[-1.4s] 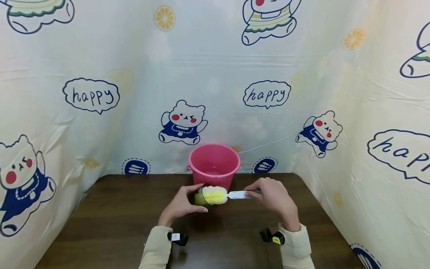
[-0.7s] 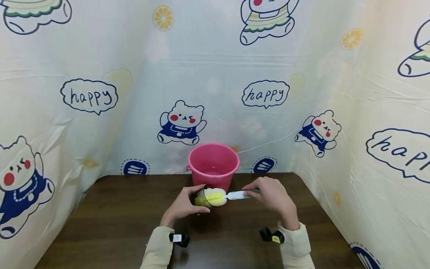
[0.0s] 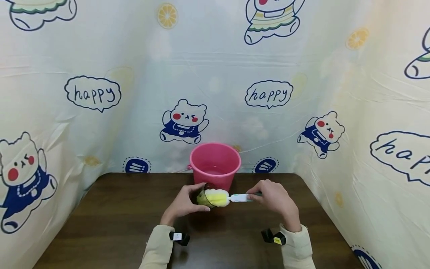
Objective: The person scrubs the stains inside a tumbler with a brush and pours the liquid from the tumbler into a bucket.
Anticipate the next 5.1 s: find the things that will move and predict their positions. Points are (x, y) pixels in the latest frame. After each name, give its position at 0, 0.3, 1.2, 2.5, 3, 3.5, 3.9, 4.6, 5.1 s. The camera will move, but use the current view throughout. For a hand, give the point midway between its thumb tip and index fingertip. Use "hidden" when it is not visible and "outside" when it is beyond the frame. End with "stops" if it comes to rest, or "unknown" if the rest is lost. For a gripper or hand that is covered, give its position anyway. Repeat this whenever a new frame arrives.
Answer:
yellow and white sponge brush: (234, 198) (235, 193) (235, 195) (233, 197) (234, 199) (242, 191) (243, 195) (256, 196) (273, 193)
right hand: (240, 197) (241, 193) (241, 195) (240, 198) (241, 200) (248, 194) (250, 196) (264, 200) (278, 199)

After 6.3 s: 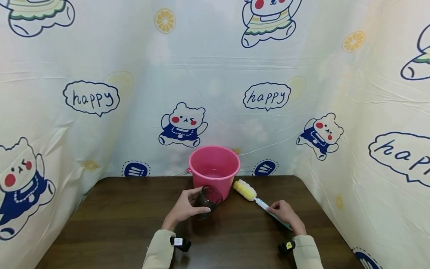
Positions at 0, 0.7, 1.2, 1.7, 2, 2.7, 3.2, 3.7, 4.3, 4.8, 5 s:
smoky transparent tumbler: (208, 201) (206, 198) (204, 194) (199, 173) (197, 161) (197, 151) (198, 152) (200, 153) (202, 153) stops
left hand: (203, 198) (201, 196) (198, 191) (194, 171) (191, 160) (195, 151) (196, 154) (199, 155) stops
right hand: (263, 211) (235, 174) (219, 182) stops

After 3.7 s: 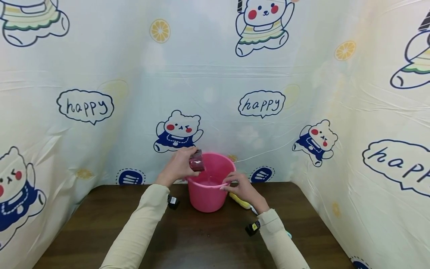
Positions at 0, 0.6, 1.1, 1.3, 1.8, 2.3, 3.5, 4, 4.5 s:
smoky transparent tumbler: (195, 160) (197, 160) (198, 161) (198, 162) (196, 160) (175, 159) (161, 196) stops
left hand: (194, 162) (195, 161) (196, 162) (196, 163) (195, 161) (169, 156) (154, 193) (156, 195) (145, 179)
right hand: (215, 189) (215, 189) (215, 189) (215, 189) (215, 188) (215, 189) (214, 189) (214, 189) (225, 168)

